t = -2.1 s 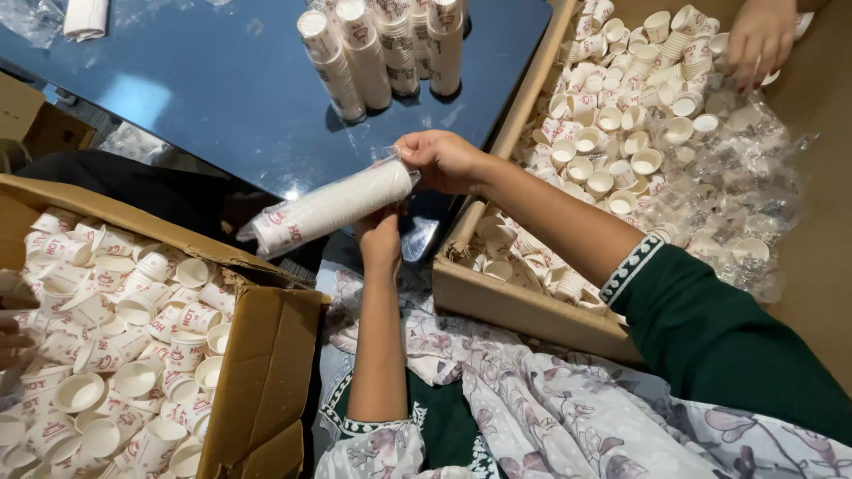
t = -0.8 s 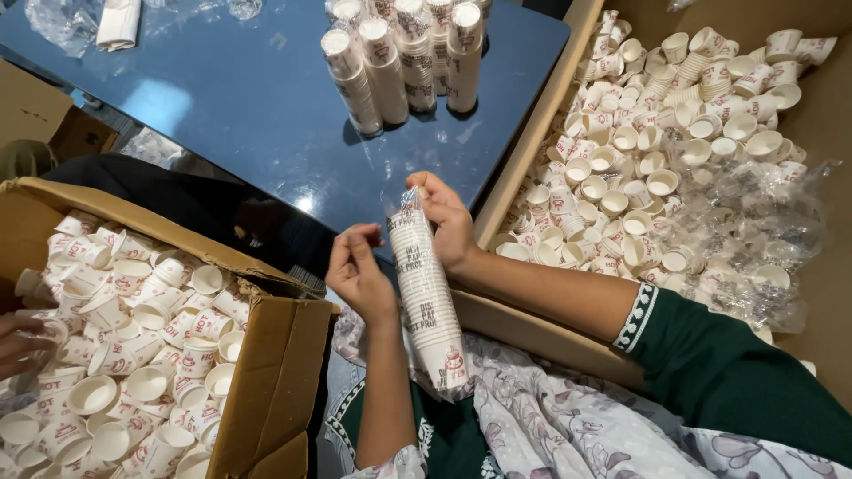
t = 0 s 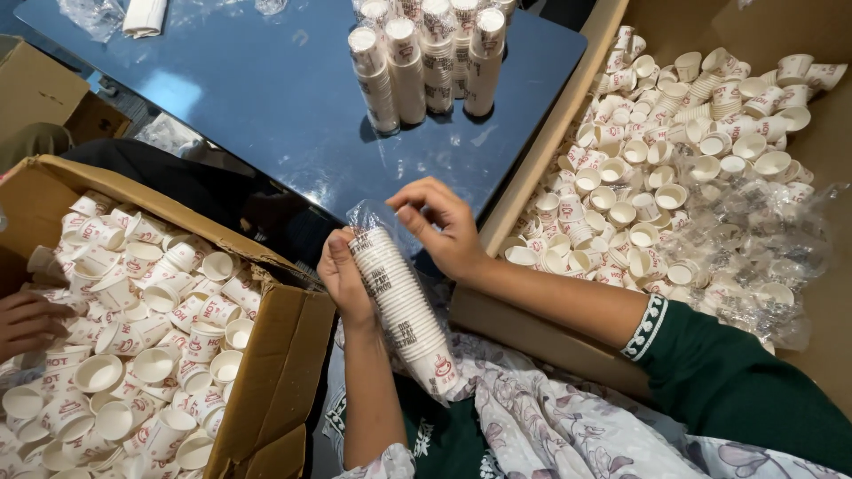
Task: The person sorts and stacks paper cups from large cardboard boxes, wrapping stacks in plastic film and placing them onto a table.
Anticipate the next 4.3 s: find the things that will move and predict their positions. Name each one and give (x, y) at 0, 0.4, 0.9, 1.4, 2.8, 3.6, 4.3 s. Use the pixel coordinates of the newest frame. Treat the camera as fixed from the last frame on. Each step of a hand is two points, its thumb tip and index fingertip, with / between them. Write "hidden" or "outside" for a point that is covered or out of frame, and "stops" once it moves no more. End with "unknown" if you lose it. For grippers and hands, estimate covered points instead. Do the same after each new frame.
plastic-wrapped tall stack of paper cups: (402, 309) (387, 261) (380, 254) (398, 230) (426, 84) stops
left hand: (333, 237)/(363, 253) (364, 244)/(380, 227) (400, 268)/(379, 213) (438, 243)/(374, 192) (590, 254)/(578, 218) (571, 266)/(563, 241) (567, 271)/(568, 237)
right hand: (401, 213)/(393, 205) (398, 261)/(407, 242) (397, 259)/(395, 253) (434, 174)/(419, 192) (528, 225)/(527, 222) (536, 229)/(529, 222) (583, 265)/(577, 230)

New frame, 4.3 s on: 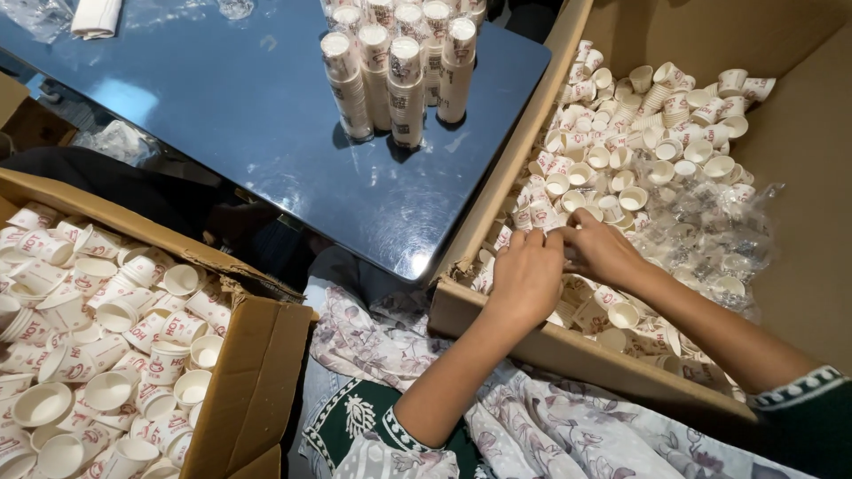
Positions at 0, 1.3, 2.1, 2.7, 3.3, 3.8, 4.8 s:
white paper cup with red print: hidden hidden hidden hidden hidden (622, 212) (636, 189)
left hand: (553, 275)/(553, 241) (583, 243)/(567, 212) (589, 259)/(567, 224) (592, 253)/(573, 221) (595, 254)/(574, 222) (590, 249)/(575, 215) (565, 229)/(573, 223)
right hand: (565, 268)/(558, 233) (581, 215)/(581, 207) (626, 242)/(635, 219) (611, 239)/(607, 227) (591, 261)/(594, 230) (619, 232)/(632, 211) (648, 204)/(642, 177)

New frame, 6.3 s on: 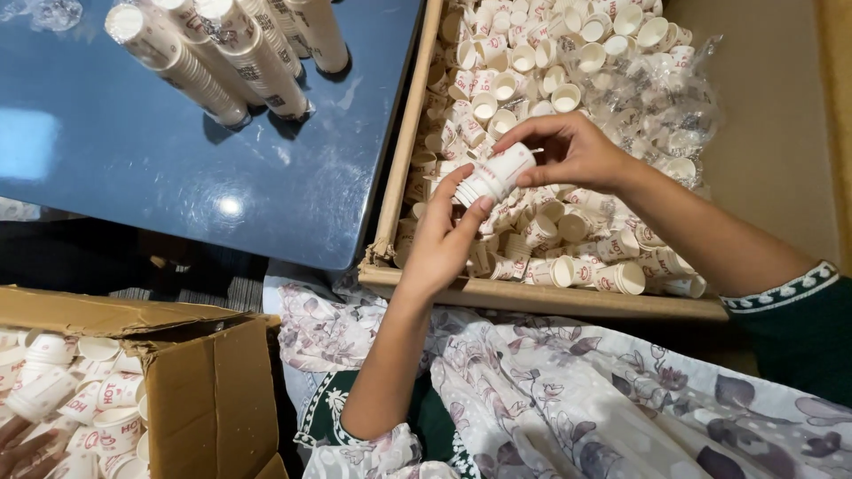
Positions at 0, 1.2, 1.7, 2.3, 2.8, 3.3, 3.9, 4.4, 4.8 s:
short unwrapped stack of paper cups: (482, 188) (487, 200) (483, 203) (467, 192) (471, 190) (483, 202) (478, 211) (471, 221) (464, 222)
white paper cup with red print: hidden hidden (499, 154) (469, 170) hidden hidden hidden hidden hidden
crumpled white paper cup: hidden hidden hidden hidden (507, 149) (511, 157) (501, 172) (474, 170) (467, 166)
left hand: (487, 199)/(472, 166) (500, 211)/(483, 186) (492, 203)/(480, 176) (476, 191)/(468, 172) (482, 195)/(471, 172) (498, 208)/(481, 171) (503, 203)/(470, 164) (466, 185)/(488, 175) (448, 184)/(478, 183)
right hand: (519, 181)/(500, 149) (537, 220)/(512, 206) (512, 147)/(511, 128) (487, 223)/(467, 209) (514, 146)/(484, 135) (519, 132)/(472, 146) (509, 140)/(458, 152) (515, 173)/(493, 139) (495, 184)/(503, 171)

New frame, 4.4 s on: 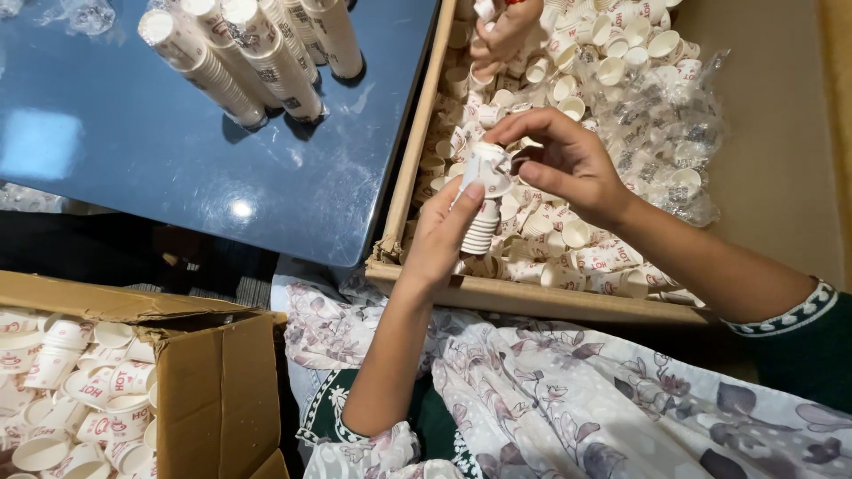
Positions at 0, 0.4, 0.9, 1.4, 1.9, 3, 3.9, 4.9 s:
short unwrapped stack of paper cups: (481, 221) (475, 222) (464, 223) (457, 217) (454, 221) (448, 227) (454, 221) (440, 181)
crumpled white paper cup: (486, 170) (479, 166) (472, 173) (457, 161) (453, 164) (450, 182) (455, 178) (443, 156)
left hand: (478, 185)/(500, 176) (460, 183)/(488, 184) (447, 183)/(475, 171) (427, 179)/(443, 155) (408, 184)/(437, 167) (420, 187)/(439, 176) (426, 196)/(434, 186) (433, 177)/(430, 157)
right hand: (527, 173)/(506, 140) (506, 184)/(515, 171) (494, 205)/(500, 191) (474, 247)/(487, 184) (469, 258)/(481, 183) (468, 253)/(474, 197) (472, 241)/(475, 198) (470, 224)/(484, 174)

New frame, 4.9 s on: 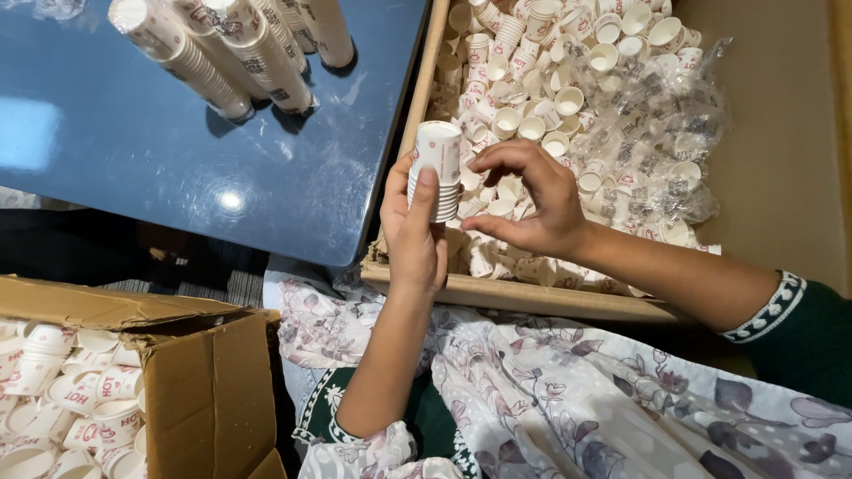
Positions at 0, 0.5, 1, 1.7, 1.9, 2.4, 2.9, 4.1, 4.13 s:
short unwrapped stack of paper cups: (435, 176) (457, 181) (468, 184) (480, 185) (482, 185) (503, 193) (513, 205) stops
crumpled white paper cup: (438, 150) (469, 158) hidden hidden hidden hidden hidden hidden hidden
white paper cup with red print: hidden hidden (519, 152) (489, 160) (487, 170) hidden hidden hidden hidden
left hand: (428, 172)/(425, 151) (443, 175)/(441, 160) (473, 180)/(456, 165) (495, 187)/(484, 170) (490, 190)/(480, 175) (513, 199)/(501, 188) (520, 200)/(510, 187) (521, 209)/(510, 198) (521, 208)/(510, 198)
right hand: (466, 220)/(481, 168) (504, 239)/(488, 212) (518, 175)/(513, 128) (507, 166)/(494, 111) (517, 229)/(512, 222) (518, 164)/(514, 127) (566, 116)/(567, 84) (540, 214)/(533, 171) (541, 214)/(537, 168)

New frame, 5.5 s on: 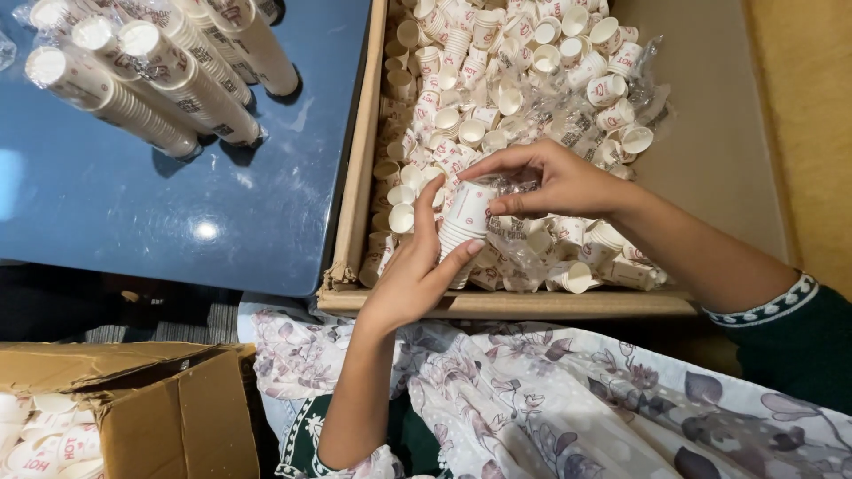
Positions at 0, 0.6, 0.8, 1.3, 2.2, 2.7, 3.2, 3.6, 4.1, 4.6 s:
short unwrapped stack of paper cups: (461, 239) (449, 211) (452, 215) (457, 216) (454, 199) (459, 204) (470, 214) (456, 197) (453, 204) (447, 193)
white paper cup with red print: (471, 208) (455, 191) (458, 196) (462, 199) hidden hidden hidden hidden hidden hidden
white paper cup with red print: hidden hidden hidden (491, 194) (459, 179) hidden hidden hidden hidden hidden
white paper cup with red print: hidden hidden hidden hidden hidden (507, 140) (477, 192) (460, 177) hidden hidden
white paper cup with red print: hidden hidden hidden hidden hidden hidden hidden hidden (467, 158) (450, 168)
left hand: (474, 239)/(444, 178) (455, 226)/(438, 181) (457, 228)/(441, 182) (461, 229)/(446, 182) (455, 223)/(437, 163) (459, 228)/(446, 167) (469, 243)/(454, 170) (453, 232)/(439, 164) (456, 228)/(435, 163) (448, 224)/(426, 161)
right hand: (493, 213)/(466, 179) (488, 258)/(494, 214) (494, 264)/(487, 225) (490, 219)/(482, 209) (483, 232)/(464, 206) (505, 160)/(506, 126) (499, 159)/(453, 136) (519, 189)/(529, 163) (504, 170)/(506, 162) (488, 237)/(477, 207)

